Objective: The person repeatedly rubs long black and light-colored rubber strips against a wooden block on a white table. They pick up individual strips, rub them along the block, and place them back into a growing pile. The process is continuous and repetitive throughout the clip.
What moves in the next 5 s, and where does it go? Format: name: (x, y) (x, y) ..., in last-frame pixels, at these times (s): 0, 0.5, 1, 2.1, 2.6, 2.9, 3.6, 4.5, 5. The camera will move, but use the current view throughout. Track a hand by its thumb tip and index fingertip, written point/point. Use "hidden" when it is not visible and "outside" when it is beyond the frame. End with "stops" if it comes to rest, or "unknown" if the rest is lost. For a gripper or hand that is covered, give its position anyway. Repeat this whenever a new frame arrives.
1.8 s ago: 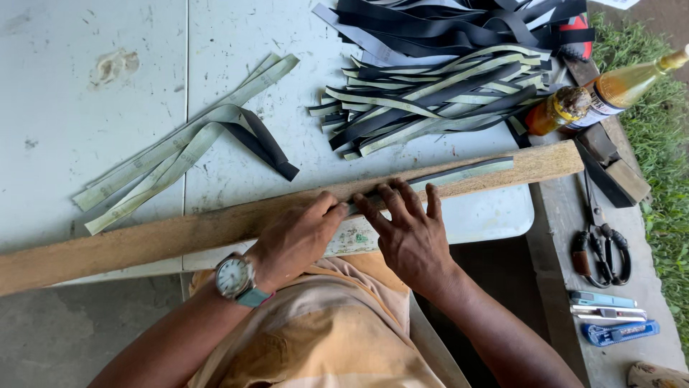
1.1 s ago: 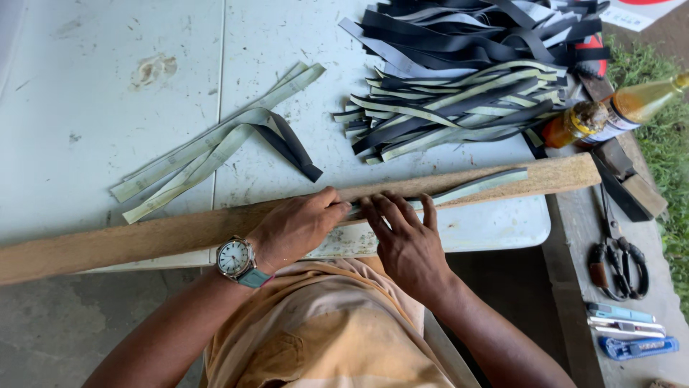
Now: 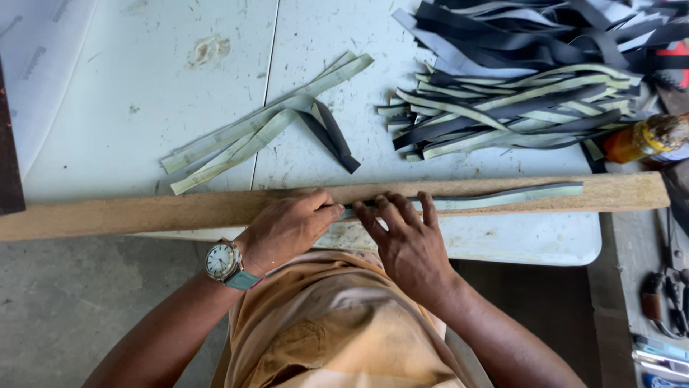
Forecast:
pale green strip with folded black edge: (452, 203) (458, 199) (456, 204) (449, 204) (472, 150) hidden hidden hidden hidden
pale green and black rubber strip: (267, 114) (267, 114) (267, 114) (267, 114) (267, 114) (267, 114) (316, 126) (395, 204) (389, 210)
left hand: (329, 222)/(337, 210) (312, 225)/(323, 213) (318, 247)/(329, 203) (303, 251)/(310, 212) (299, 204)/(294, 190) (310, 158)/(303, 132) (314, 134)/(315, 125) (255, 221)/(247, 211) (275, 196)/(271, 183)
right hand: (381, 238)/(361, 200) (369, 238)/(348, 203) (385, 242)/(367, 201) (574, 211)/(572, 194) outside outside (342, 123)/(335, 116) (546, 187)/(548, 166) (516, 201)/(537, 172)

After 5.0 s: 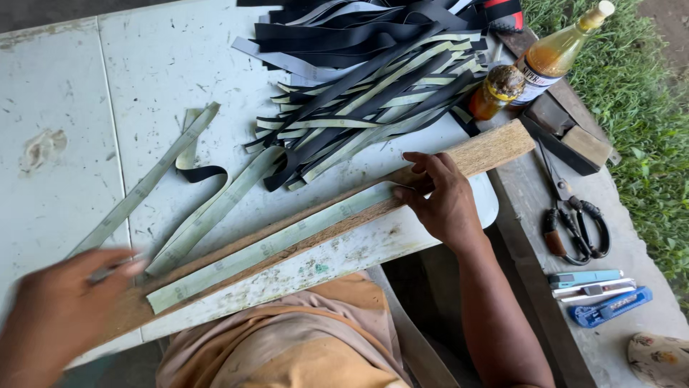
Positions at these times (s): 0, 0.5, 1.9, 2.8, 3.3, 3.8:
pale green and black rubber strip: (274, 244) (291, 244) (280, 253) (279, 254) (279, 248) (284, 241)
left hand: (151, 268)/(148, 254) (392, 191)/(395, 181) (376, 205)/(377, 202) (355, 216)/(359, 215) (332, 228)/(337, 226) (313, 239)/(319, 232)
right hand: (397, 193)/(407, 160) (431, 180)/(439, 147) (416, 211)/(409, 176) (409, 225)/(387, 191) (387, 235)/(363, 200) (373, 248)/(343, 211)

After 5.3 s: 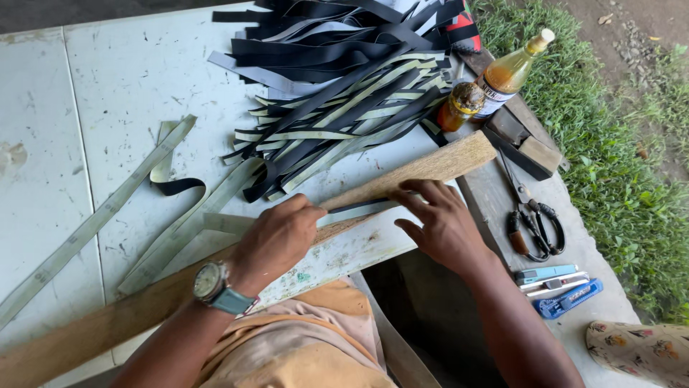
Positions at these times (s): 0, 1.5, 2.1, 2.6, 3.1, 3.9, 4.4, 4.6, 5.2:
pale green and black rubber strip: (318, 219) (340, 209) (343, 211) (335, 216) (338, 216) (349, 207) (364, 205) (359, 206) (356, 211)
left hand: (314, 220)/(326, 209) (317, 225)/(324, 219) (298, 236)/(302, 234) (270, 254)/(279, 241) (255, 254)/(269, 240) (232, 272)/(245, 251) (210, 288)/(223, 264) (234, 291)/(233, 252) (236, 301)/(236, 254)
right hand: (412, 212)/(407, 194) (375, 230)/(349, 197) (361, 245)/(328, 210) (340, 254)/(307, 218) (322, 256)/(293, 223) (301, 260)/(269, 232) (281, 283)/(251, 246) (271, 288)/(245, 246) (379, 235)/(346, 201)

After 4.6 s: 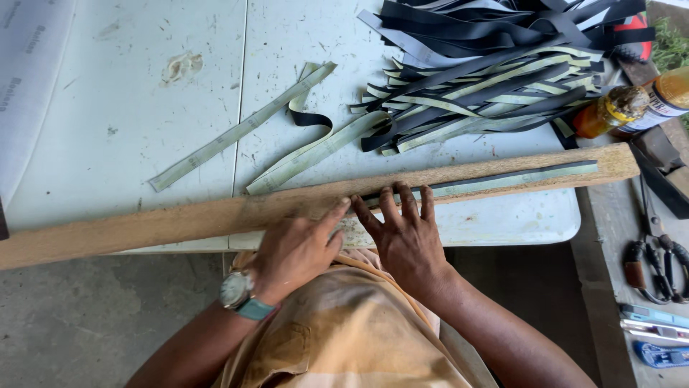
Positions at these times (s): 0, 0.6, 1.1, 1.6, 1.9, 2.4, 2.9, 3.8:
pale green and black rubber strip: (472, 184) (464, 190) (458, 188) (461, 196) (496, 165) hidden hidden hidden
curled pale green and black rubber strip: (333, 140) (333, 140) (333, 140) (333, 140) (333, 140) (325, 128) (362, 131) (400, 173)
left hand: (334, 232)/(341, 198) (333, 241)/(342, 200) (328, 242)/(331, 205) (339, 231)/(338, 216) (340, 176)/(332, 168) (353, 140)/(348, 128) (351, 115)/(350, 100) (377, 194)/(389, 164)
right hand: (366, 239)/(355, 194) (478, 221)/(454, 179) (553, 205)/(553, 165) (593, 180)/(598, 171) outside (479, 111)/(503, 67) (364, 173)/(379, 95) (439, 201)/(428, 171)

